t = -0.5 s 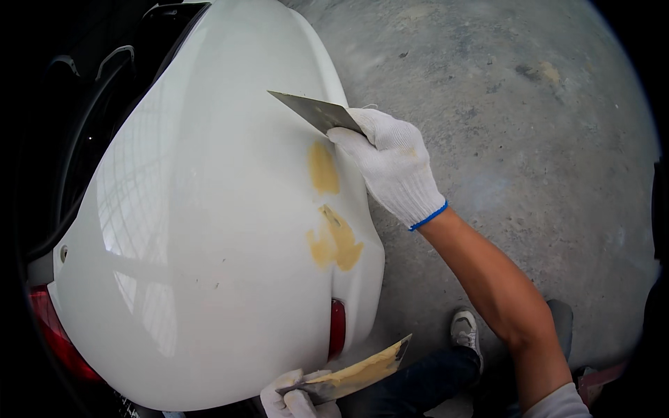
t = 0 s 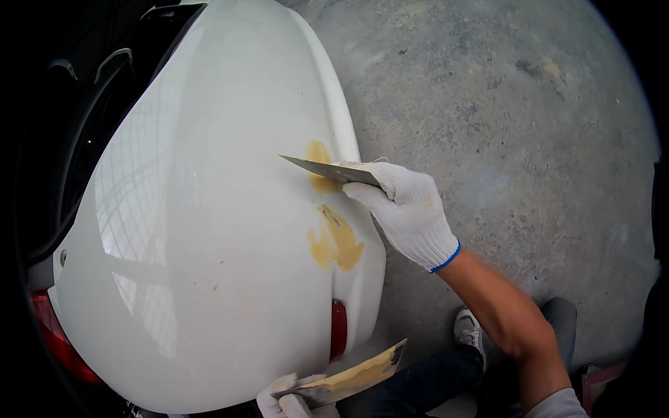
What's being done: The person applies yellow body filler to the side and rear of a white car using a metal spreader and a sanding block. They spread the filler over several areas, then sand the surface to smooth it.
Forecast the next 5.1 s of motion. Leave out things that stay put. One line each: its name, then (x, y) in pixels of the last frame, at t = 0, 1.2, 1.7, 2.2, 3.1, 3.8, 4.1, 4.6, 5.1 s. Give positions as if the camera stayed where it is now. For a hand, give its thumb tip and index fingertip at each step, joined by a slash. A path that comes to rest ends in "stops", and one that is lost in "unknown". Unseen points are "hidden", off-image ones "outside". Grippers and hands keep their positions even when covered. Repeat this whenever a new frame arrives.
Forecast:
wide dark metal spreader: (337, 173) (510, 230) (479, 232) (373, 199) (407, 204) (376, 190) (425, 199) hidden hidden
narrow metal spreader with yellow filler: (350, 380) (476, 312) (421, 100) (315, 234) (307, 218) (318, 278) (307, 247) hidden hidden
left hand: (286, 392)/(286, 375) (404, 316)/(427, 290) (317, 142)/(363, 119) (240, 212)/(263, 211) (235, 201)/(255, 189) (252, 248)/(262, 239) (245, 221)/(259, 216) unknown
right hand: (354, 190)/(343, 170) (521, 230)/(513, 241) (493, 228)/(488, 225) (371, 207)/(377, 201) (410, 210)/(414, 202) (383, 209)/(381, 186) (427, 208)/(432, 197) unknown

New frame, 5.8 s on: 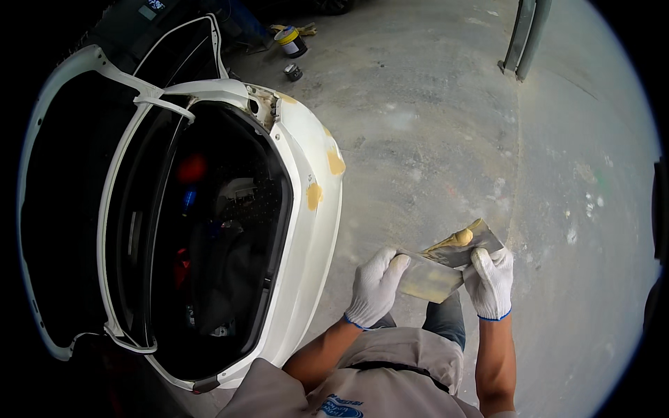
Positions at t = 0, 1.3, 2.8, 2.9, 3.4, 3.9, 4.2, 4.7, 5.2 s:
wide dark metal spreader: (466, 247) (340, 174) (322, 164) (324, 163) (333, 174) (362, 196) (367, 210) (388, 183) (382, 143)
narrow metal spreader with yellow filler: (426, 278) (339, 249) (335, 287) (336, 285) (342, 273) (336, 240) (346, 221) (380, 186) (376, 157)
left hand: (402, 261)/(401, 262) (319, 262)/(322, 258) (316, 292)/(321, 292) (317, 291)/(322, 291) (321, 279)/(327, 280) (317, 249)/(322, 247) (335, 229)/(336, 227) (383, 197)/(377, 193) (359, 159)/(359, 161)
right hand: (473, 250)/(470, 241) (348, 194)/(331, 187) (330, 176)/(316, 176) (332, 176)/(318, 176) (342, 175)/(331, 170) (364, 191)/(362, 191) (366, 202)/(365, 204) (390, 174)/(389, 176) (389, 138)/(386, 144)

